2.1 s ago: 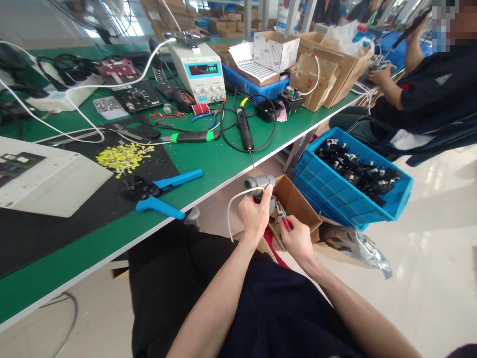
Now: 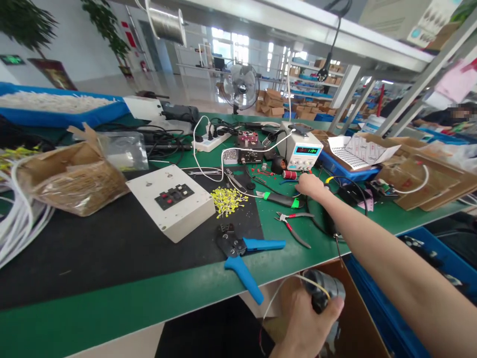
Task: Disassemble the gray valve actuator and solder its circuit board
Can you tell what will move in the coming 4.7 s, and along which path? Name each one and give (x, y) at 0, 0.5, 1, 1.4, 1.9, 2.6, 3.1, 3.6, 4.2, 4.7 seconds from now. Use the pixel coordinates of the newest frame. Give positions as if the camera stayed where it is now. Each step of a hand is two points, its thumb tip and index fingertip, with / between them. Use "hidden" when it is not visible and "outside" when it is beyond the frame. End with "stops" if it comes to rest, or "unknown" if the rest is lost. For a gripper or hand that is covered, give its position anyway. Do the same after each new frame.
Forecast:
gray valve actuator with white cable: (325, 294) (330, 306) (347, 301) (367, 307) (368, 310) (365, 307) (366, 308) (365, 306) (366, 308) (363, 303)
dark blue handled cutters: (294, 182) (373, 197) outside outside outside outside outside outside outside outside
left hand: (341, 300)/(339, 294) (345, 309)/(339, 302) (358, 298)/(355, 303) (388, 312)/(376, 306) (395, 321)/(378, 310) (391, 319)/(372, 307) (393, 320)/(373, 308) (389, 316)/(373, 311) (392, 320)/(369, 308) (392, 318)/(363, 300)
right hand: (293, 186)/(300, 185) (380, 207)/(375, 201) outside outside outside outside outside outside outside outside

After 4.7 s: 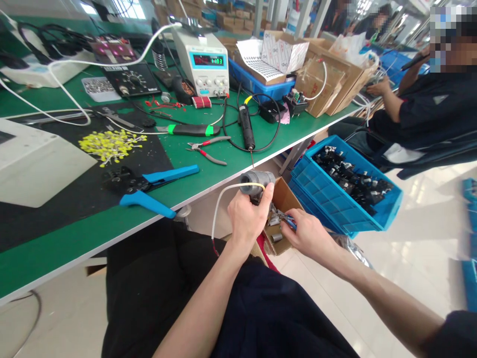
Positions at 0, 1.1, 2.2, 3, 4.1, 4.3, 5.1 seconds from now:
gray valve actuator with white cable: (257, 187) (258, 188) (248, 181) (252, 183) (242, 179) stops
dark blue handled cutters: (288, 220) (289, 221) (290, 215) (289, 216) (283, 212) (279, 215) (275, 211)
left hand: (270, 186)/(262, 187) (269, 186)/(261, 192) (257, 177)/(261, 187) (265, 181)/(263, 189) (240, 168)/(254, 181) (240, 170)/(253, 181) (242, 172)/(254, 182)
right hand: (284, 222)/(285, 221) (284, 221)/(286, 223) (287, 219)/(283, 211) (286, 217)/(287, 217) (280, 216)/(278, 205) (276, 217)/(273, 205) (272, 215)/(268, 204)

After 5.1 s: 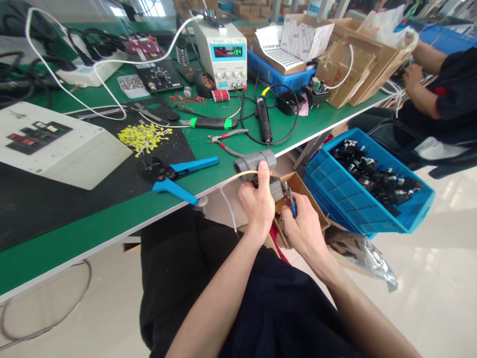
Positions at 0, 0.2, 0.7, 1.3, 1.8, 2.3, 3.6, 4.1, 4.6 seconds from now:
gray valve actuator with white cable: (260, 172) (252, 169) (255, 172) (257, 174) (261, 174) (261, 175) (207, 173) (227, 177) (232, 175)
dark blue handled cutters: (291, 203) (289, 209) (289, 209) (288, 209) (288, 207) (317, 216) (282, 201) (290, 201) (285, 203)
left hand: (261, 163)/(271, 174) (253, 160)/(265, 171) (256, 162)/(267, 173) (264, 168)/(269, 177) (271, 177)/(269, 185) (272, 177)/(273, 178) (215, 166)/(225, 170) (241, 177)/(244, 176) (252, 181)/(253, 182)
right hand: (288, 207)/(285, 196) (286, 211)/(282, 200) (284, 210)/(280, 198) (281, 207)/(280, 210) (279, 206)/(280, 214) (313, 224)/(309, 220) (282, 193)/(269, 201) (288, 206)/(276, 195) (283, 206)/(272, 195)

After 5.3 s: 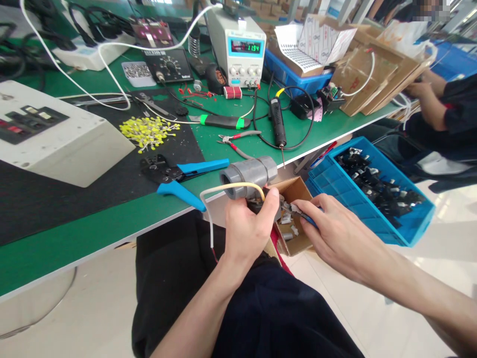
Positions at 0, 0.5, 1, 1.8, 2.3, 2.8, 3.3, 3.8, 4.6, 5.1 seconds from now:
gray valve actuator with white cable: (252, 183) (258, 181) (260, 179) (270, 178) (267, 180) (266, 179) (266, 180) (271, 177) (276, 182) (271, 183)
dark blue handled cutters: (306, 217) (305, 213) (297, 210) (309, 218) (309, 215) (307, 215) (302, 212) (342, 228) (326, 223) (319, 224)
left hand: (275, 190)/(273, 189) (278, 189)/(273, 190) (275, 186)/(270, 189) (283, 185)/(280, 192) (280, 185)/(280, 189) (283, 187)/(281, 191) (281, 188)/(279, 189) (284, 182)/(285, 182) (287, 182)/(292, 186) (283, 181)/(287, 184)
right hand: (305, 221)/(294, 208) (301, 215)/(303, 213) (294, 211)/(298, 215) (301, 218)/(308, 226) (308, 220)/(304, 212) (307, 219)/(302, 212) (296, 214)/(303, 220) (330, 225)/(339, 239) (320, 227)/(314, 224) (311, 226)/(308, 217)

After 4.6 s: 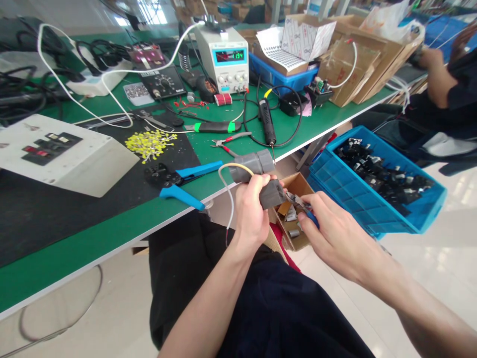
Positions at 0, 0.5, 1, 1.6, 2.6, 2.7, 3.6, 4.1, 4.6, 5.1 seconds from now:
gray valve actuator with white cable: (259, 176) (254, 178) (250, 178) (248, 177) (249, 189) (248, 189) (236, 194) (239, 194) (251, 184) (251, 180)
red and gray handled cutters: (229, 144) (229, 144) (229, 144) (229, 144) (229, 144) (229, 144) (229, 144) (235, 137) (334, 186) (305, 209)
dark blue handled cutters: (306, 210) (302, 211) (296, 210) (323, 218) (300, 209) (299, 208) (237, 116) (247, 119) stops
left hand: (268, 175)/(274, 179) (265, 175)/(270, 178) (260, 176)/(266, 181) (260, 176)/(263, 176) (261, 181)/(257, 184) (259, 180)/(256, 184) (240, 188)/(247, 191) (245, 187)/(249, 188) (259, 179)/(265, 180) (265, 177)/(267, 179)
right hand: (303, 214)/(300, 213) (296, 214)/(294, 207) (291, 224)/(290, 210) (311, 217)/(316, 236) unknown

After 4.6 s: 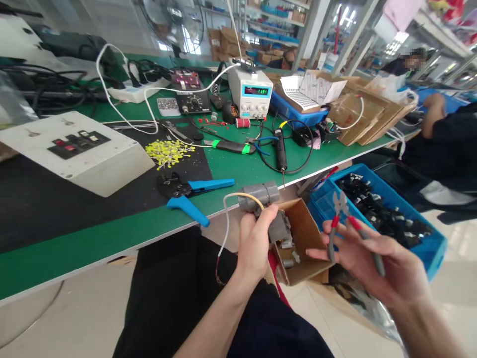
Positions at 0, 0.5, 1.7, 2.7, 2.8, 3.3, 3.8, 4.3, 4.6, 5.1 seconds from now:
gray valve actuator with white cable: (265, 208) (266, 204) (264, 206) (267, 206) (267, 206) (270, 205) (271, 205) stops
red and gray handled cutters: (346, 223) (314, 243) (307, 245) (312, 245) (312, 247) (318, 247) (318, 248) (316, 244) (311, 244) (306, 241)
left hand: (274, 205)/(278, 206) (282, 204)/(281, 205) (280, 204)/(280, 206) (282, 208)/(283, 207) (283, 209)/(283, 207) (286, 210)/(286, 209) (289, 211)/(288, 211) (288, 212)/(290, 214) (285, 212)/(286, 213) (286, 212)/(285, 211)
right hand: (360, 238)/(341, 230) (322, 261)/(319, 264) (310, 259)/(311, 263) (317, 258)/(317, 264) (318, 259)/(318, 264) (324, 264)/(325, 268) (321, 260)/(325, 255) (317, 250)/(315, 247) (311, 248)/(311, 249) (307, 247)/(311, 251)

